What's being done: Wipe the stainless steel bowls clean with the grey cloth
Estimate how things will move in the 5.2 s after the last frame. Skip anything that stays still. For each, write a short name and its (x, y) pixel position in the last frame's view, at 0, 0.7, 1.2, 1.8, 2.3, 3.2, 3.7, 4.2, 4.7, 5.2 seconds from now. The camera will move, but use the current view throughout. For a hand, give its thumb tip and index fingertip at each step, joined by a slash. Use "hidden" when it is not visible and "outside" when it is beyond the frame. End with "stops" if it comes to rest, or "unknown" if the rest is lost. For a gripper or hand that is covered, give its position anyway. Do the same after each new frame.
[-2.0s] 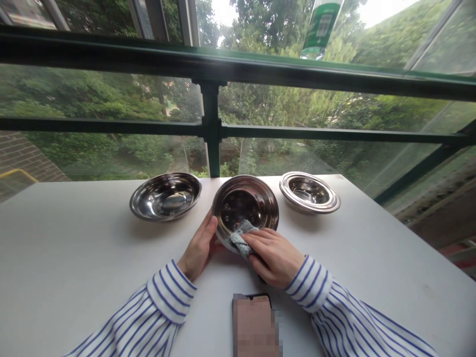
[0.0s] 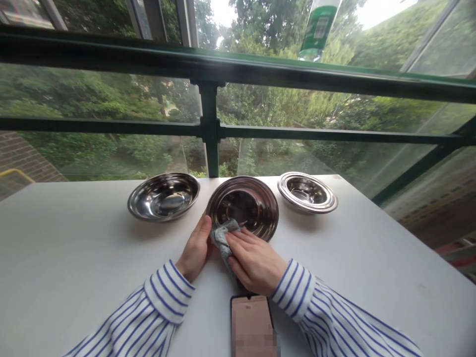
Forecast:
grey cloth: (225, 238) (240, 239) (236, 238) (246, 235) (248, 234) (226, 238) (228, 234) (235, 240) stops
right hand: (231, 261)/(221, 238) (246, 259)/(234, 242) (240, 254)/(230, 239) (246, 247)/(241, 237) (249, 246)/(247, 245) (232, 259)/(223, 241) (235, 254)/(224, 238) (244, 254)/(232, 244) stops

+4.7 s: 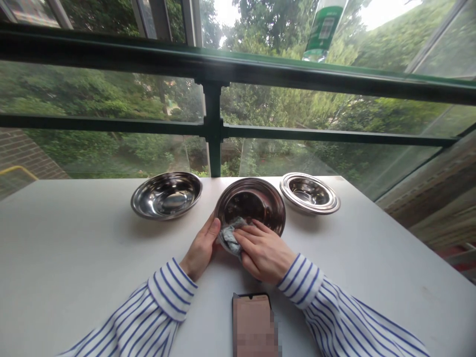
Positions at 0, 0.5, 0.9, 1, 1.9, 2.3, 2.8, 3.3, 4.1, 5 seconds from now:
grey cloth: (232, 237) (234, 239) (233, 236) (235, 239) (235, 238) (236, 239) (233, 236) (232, 236) (242, 239) (236, 239)

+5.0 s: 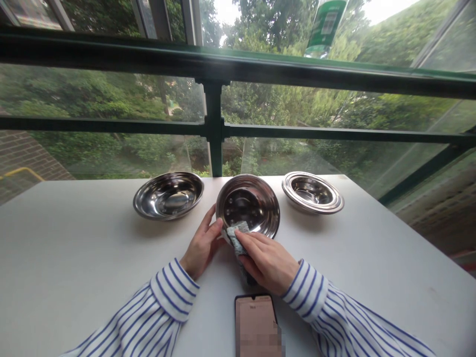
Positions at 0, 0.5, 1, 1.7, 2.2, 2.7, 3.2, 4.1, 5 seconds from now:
grey cloth: (237, 239) (241, 236) (247, 236) (248, 237) (255, 234) (230, 237) (252, 238) (240, 241) (266, 222)
left hand: (223, 219)/(221, 201) (217, 215)/(221, 200) (218, 215)/(224, 202) (216, 214)/(223, 203) (216, 214)/(222, 204) (216, 214)/(225, 204) (216, 215)/(222, 203) (215, 214)/(223, 203) (213, 214)/(220, 198)
right hand: (241, 257)/(232, 234) (243, 255)/(234, 236) (249, 254)/(239, 238) (248, 256)/(237, 241) (258, 252)/(250, 238) (233, 264)/(226, 235) (257, 256)/(244, 239) (248, 264)/(234, 243) (274, 232)/(263, 219)

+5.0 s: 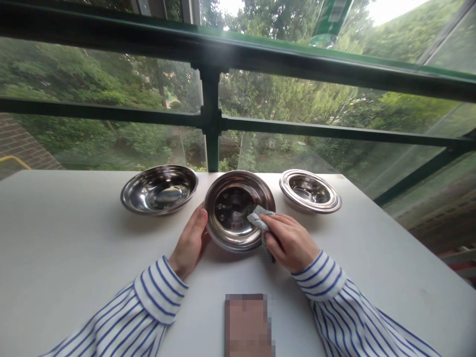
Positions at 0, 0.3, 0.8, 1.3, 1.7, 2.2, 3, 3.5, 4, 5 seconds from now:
grey cloth: (261, 220) (246, 231) (236, 238) (234, 236) (240, 234) (240, 231) (245, 231) (247, 230) (240, 231) (241, 235)
left hand: (206, 210)/(214, 194) (206, 210)/(215, 193) (213, 216)/(208, 195) (209, 211)/(211, 193) (208, 211)/(214, 195) (210, 212)/(216, 196) (209, 211)/(215, 197) (212, 212)/(219, 198) (208, 209)/(217, 198) (207, 207)/(219, 197)
right hand: (269, 231)/(258, 217) (252, 248)/(242, 232) (240, 262)/(230, 238) (241, 258)/(230, 238) (244, 252)/(235, 235) (244, 248)/(235, 236) (246, 249)/(238, 237) (249, 247)/(239, 237) (247, 253)/(235, 233) (245, 257)/(235, 236)

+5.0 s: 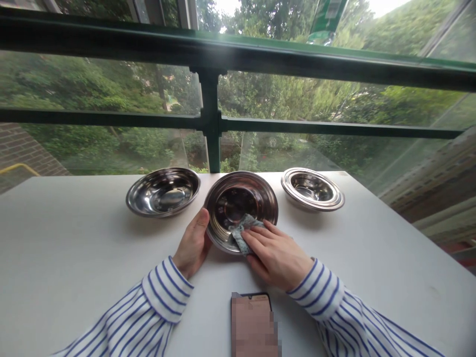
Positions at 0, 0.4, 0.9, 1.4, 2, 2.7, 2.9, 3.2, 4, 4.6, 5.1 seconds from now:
grey cloth: (245, 234) (238, 234) (234, 234) (251, 228) (240, 231) (249, 228) (248, 225) (252, 221) (239, 234) (232, 246) (230, 244)
left hand: (210, 208)/(221, 197) (217, 215)/(221, 196) (222, 220)/(220, 197) (220, 217)/(219, 195) (220, 219)/(219, 197) (217, 216)/(218, 196) (218, 216)/(218, 196) (217, 215)/(217, 196) (216, 214)/(221, 198) (220, 218)/(228, 204) (211, 214)/(222, 203)
right hand: (249, 256)/(239, 235) (242, 253)/(234, 235) (241, 255)/(232, 233) (253, 244)/(244, 231) (248, 248)/(236, 232) (251, 246)/(238, 232) (255, 244)/(243, 230) (258, 238)/(246, 226) (246, 251)/(235, 233) (238, 258)/(227, 237) (239, 259)/(227, 241)

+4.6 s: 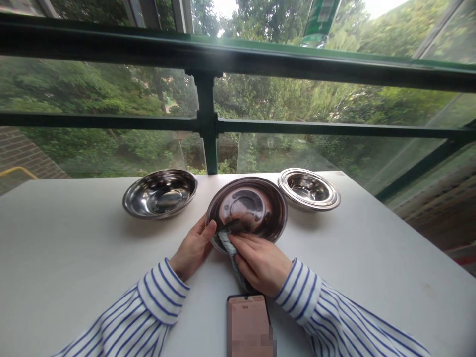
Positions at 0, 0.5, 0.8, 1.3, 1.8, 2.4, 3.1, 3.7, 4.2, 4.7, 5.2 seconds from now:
stainless steel bowl: (247, 213) (243, 216) (238, 217) (237, 217) (236, 217) (237, 220) (236, 219) (237, 220) (237, 220) (237, 221) (238, 241)
grey cloth: (230, 247) (228, 245) (255, 212) (249, 222) (253, 220) (248, 228) (223, 242) (229, 244) (230, 246) (261, 233) (247, 225)
left hand: (218, 219)/(226, 205) (208, 215)/(220, 205) (205, 211)/(216, 201) (202, 211)/(216, 206) (201, 211)/(215, 205) (201, 211)/(216, 206) (197, 209)/(211, 207) (199, 208)/(213, 209) (199, 208)/(212, 207) (201, 209)/(214, 205) (202, 220)/(215, 219)
right hand: (236, 259)/(225, 238) (237, 260)/(225, 243) (258, 231)/(249, 218) (253, 240)/(244, 231) (258, 235)/(248, 228) (250, 244)/(244, 240) (234, 264)/(222, 247) (238, 261)/(226, 254) (236, 263)/(223, 250) (273, 219)/(255, 210) (250, 225)/(241, 215)

